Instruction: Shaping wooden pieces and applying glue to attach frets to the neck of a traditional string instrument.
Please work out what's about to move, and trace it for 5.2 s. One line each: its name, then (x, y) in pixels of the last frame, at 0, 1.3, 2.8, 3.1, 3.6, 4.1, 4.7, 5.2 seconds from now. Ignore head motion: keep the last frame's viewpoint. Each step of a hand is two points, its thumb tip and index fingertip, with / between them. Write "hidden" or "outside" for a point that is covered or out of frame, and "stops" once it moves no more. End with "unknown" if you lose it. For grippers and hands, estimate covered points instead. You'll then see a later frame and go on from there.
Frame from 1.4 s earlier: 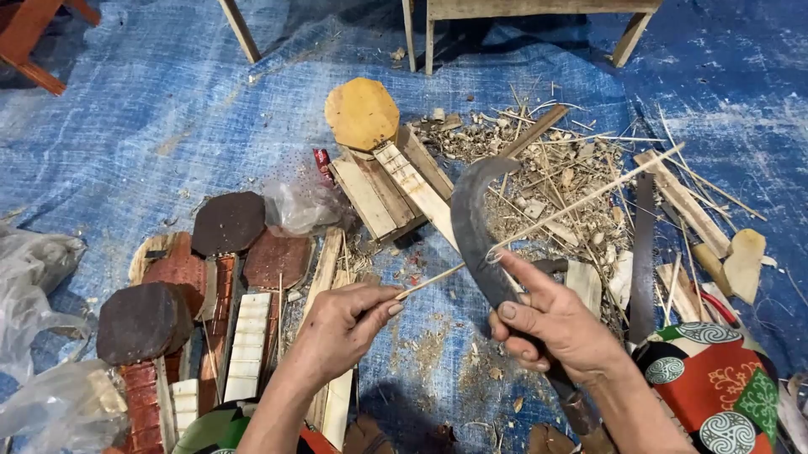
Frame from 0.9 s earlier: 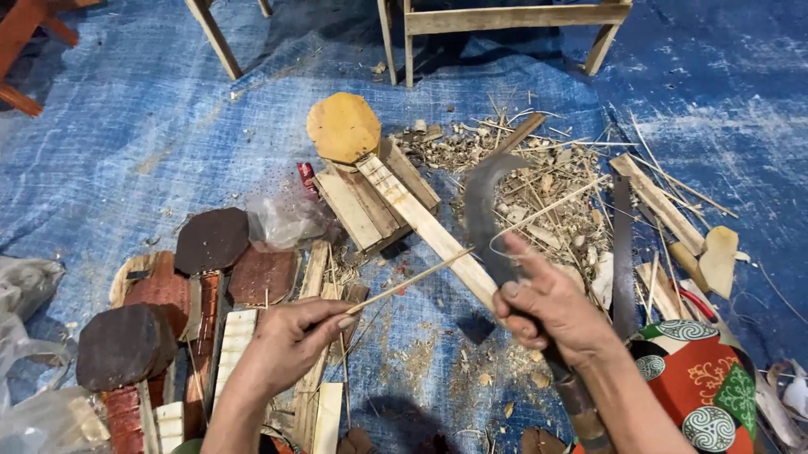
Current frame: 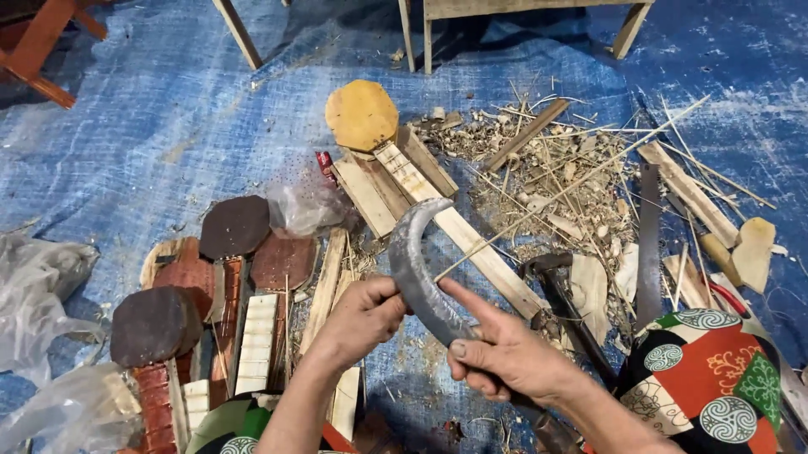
thin bamboo strip: (543, 208) (539, 226) (435, 248) (456, 251) (494, 239) (246, 166) (395, 165) (387, 160)
curved sickle knife: (452, 330) (459, 324) (562, 269) (564, 266) (568, 267) (629, 275) (632, 300) (633, 318)
left hand: (411, 300)/(408, 313) (401, 311)/(414, 295) (299, 310)/(316, 299) (313, 314)/(327, 304) (391, 279)/(408, 269) (258, 181)/(255, 172) (383, 196)/(382, 191) (368, 194)/(373, 181)
right hand: (454, 345)/(446, 276) (459, 336)/(451, 272) (551, 257)/(538, 193) (557, 261)/(542, 219) (561, 264)/(543, 227) (611, 265)/(626, 242) (608, 201)/(615, 185) (604, 315)/(622, 317)

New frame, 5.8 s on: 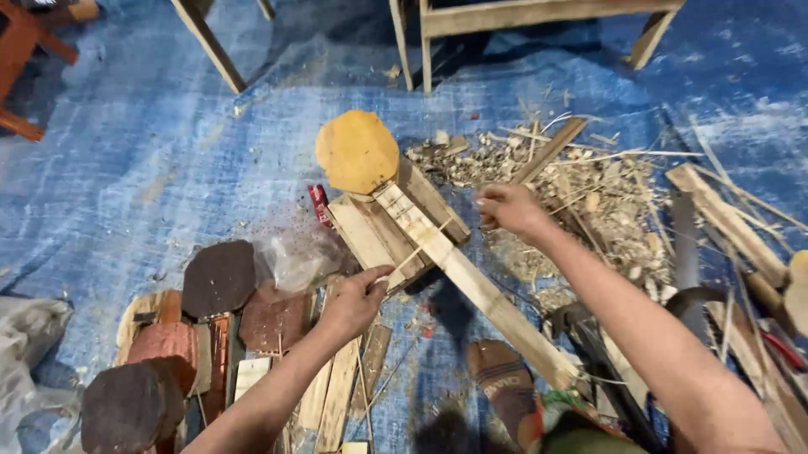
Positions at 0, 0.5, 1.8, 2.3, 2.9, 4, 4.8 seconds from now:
thin bamboo strip: (410, 257) (398, 263) (346, 294) (347, 296) (347, 305) (345, 299) (289, 334)
left hand: (384, 288)/(392, 273) (382, 281)/(393, 267) (400, 251)/(401, 250) (402, 251)/(402, 250) (417, 242)/(419, 243) (418, 243)/(421, 244) (396, 258)/(402, 259)
right hand: (480, 203)/(478, 196) (452, 213)/(451, 209) (445, 214)/(444, 213) (442, 217)/(443, 215) (440, 220)/(443, 217) (439, 222)/(441, 220) (532, 295)/(525, 294)

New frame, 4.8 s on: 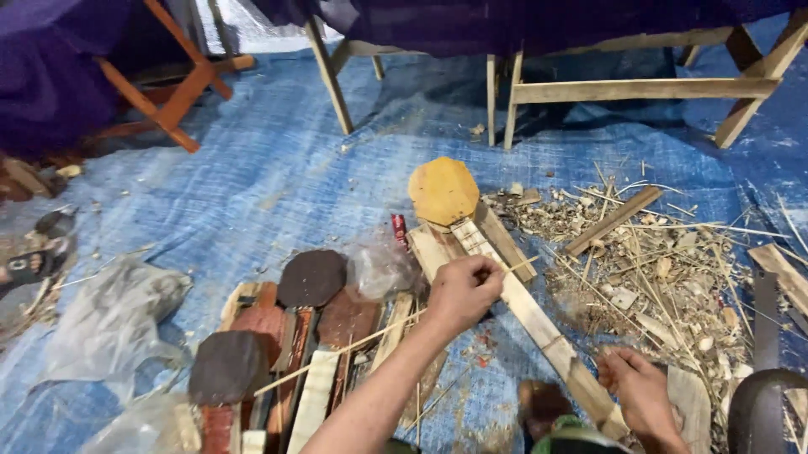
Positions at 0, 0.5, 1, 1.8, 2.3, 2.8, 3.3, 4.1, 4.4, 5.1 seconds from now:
thin bamboo strip: (394, 325) (395, 364) (399, 362) (403, 359) (412, 352) (405, 371) (416, 356) (413, 345) (417, 348) (412, 377)
curved sickle knife: (751, 416) (751, 416) (751, 416) (751, 416) outside (678, 416) (556, 372) (548, 378) (548, 383) (541, 404)
left hand: (495, 282)/(500, 284) (503, 301)/(506, 295) (492, 287)/(493, 282) (469, 295)/(472, 286) (470, 294)/(475, 284) (509, 311)/(511, 307) (532, 325)/(531, 326) (524, 328)/(517, 338) (524, 336)/(519, 344) (517, 370)/(520, 376)
right hand: (612, 357)/(604, 355) (599, 416)/(600, 412) unknown

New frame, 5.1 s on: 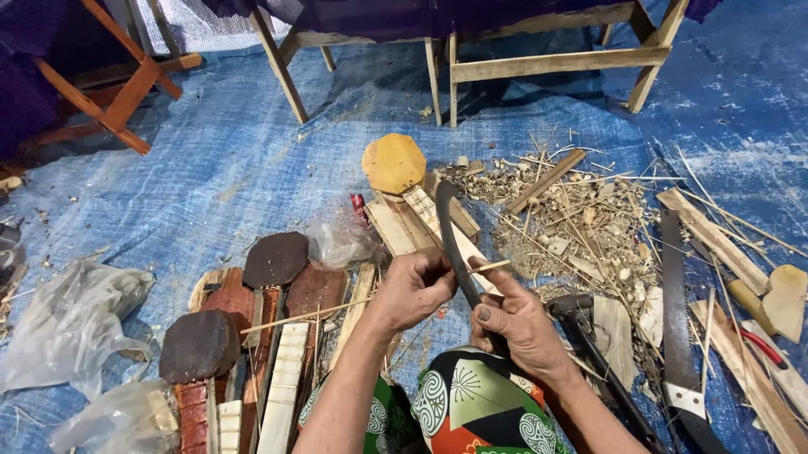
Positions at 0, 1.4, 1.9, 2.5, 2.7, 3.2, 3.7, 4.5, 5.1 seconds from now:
thin bamboo strip: (369, 299) (386, 307) (386, 307) (382, 316) (379, 330) (373, 315) (360, 331) (333, 327) (367, 314)
curved sickle knife: (478, 306) (479, 304) (483, 306) (476, 306) (477, 304) (480, 308) (489, 301) (636, 346) (574, 339)
left hand: (455, 279)/(457, 283) (464, 298)/(472, 300) (465, 298)/(468, 303) (466, 308)/(475, 307) (467, 313)/(480, 310) (469, 314)/(468, 315) (470, 307)/(467, 316) (419, 270)/(422, 262) (444, 264)/(446, 257)
right hand: (477, 313)/(469, 263) (484, 320)/(488, 290) (490, 322)/(486, 279) (481, 320)/(491, 302) (483, 321)/(498, 306) (486, 330)/(494, 298) (498, 318)/(493, 286) (615, 306)/(635, 308) (519, 235)/(517, 227)

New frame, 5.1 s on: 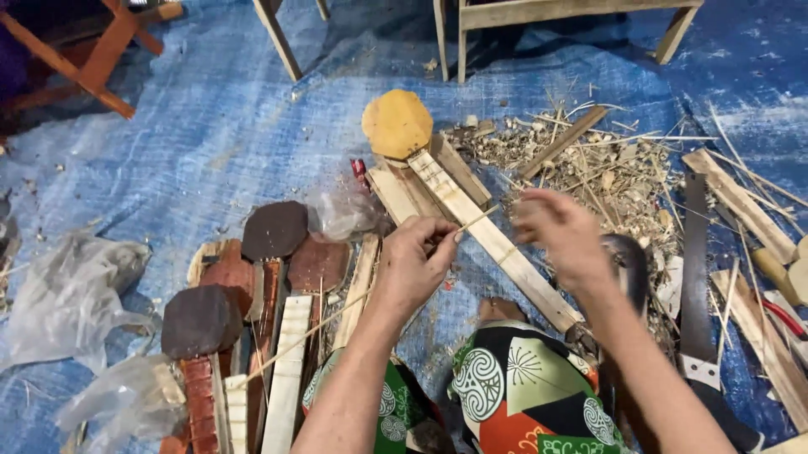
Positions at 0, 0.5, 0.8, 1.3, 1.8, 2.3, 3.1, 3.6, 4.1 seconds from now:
thin bamboo strip: (369, 294) (357, 291) (353, 303) (361, 306) (359, 299) stops
left hand: (452, 239)/(454, 232) (442, 240)/(445, 232) (442, 235)/(445, 227) (444, 235)/(449, 227) (443, 230)/(443, 215) (454, 240)/(453, 223) (447, 240)/(449, 223) (438, 250)/(440, 241) (442, 251)/(445, 243)
right hand: (534, 205)/(532, 196) (472, 212)/(473, 213) (466, 214)/(469, 219) (490, 210)/(474, 216) (462, 232)/(453, 224) (457, 236)/(456, 223) (459, 233)/(459, 228) (475, 223)/(473, 222) (474, 223)/(472, 221)

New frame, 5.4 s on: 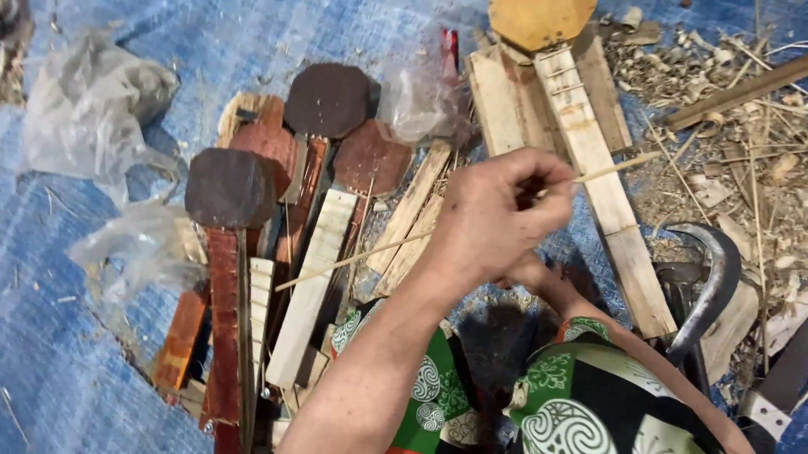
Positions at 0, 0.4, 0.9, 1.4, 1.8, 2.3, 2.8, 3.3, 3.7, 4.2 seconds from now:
thin bamboo strip: (461, 223) (479, 226) (471, 244) (453, 259) (462, 268) (467, 258) (466, 256) (470, 263) (474, 269) (489, 275)
curved sickle knife: (697, 325) (697, 325) (691, 328) (722, 337) (717, 294) (620, 287) (622, 285) (629, 283) (622, 290) (621, 296)
left hand: (564, 192)/(566, 185) (577, 207)/(585, 197) (592, 210)/(590, 216) (570, 229)/(577, 225) (591, 235)/(596, 233) (592, 239)/(594, 236) (591, 246)/(596, 240) (592, 251)/(601, 245) (600, 262)/(601, 264) (612, 274)/(610, 282)
right hand: (499, 266)/(504, 262) (579, 246)/(578, 254) (688, 308)/(724, 305) (754, 324)/(771, 316) (800, 280)/(763, 242) (672, 310)/(636, 225) (649, 303)/(626, 228) (652, 306)/(633, 229) (654, 326)/(634, 242) (649, 333)/(643, 262)

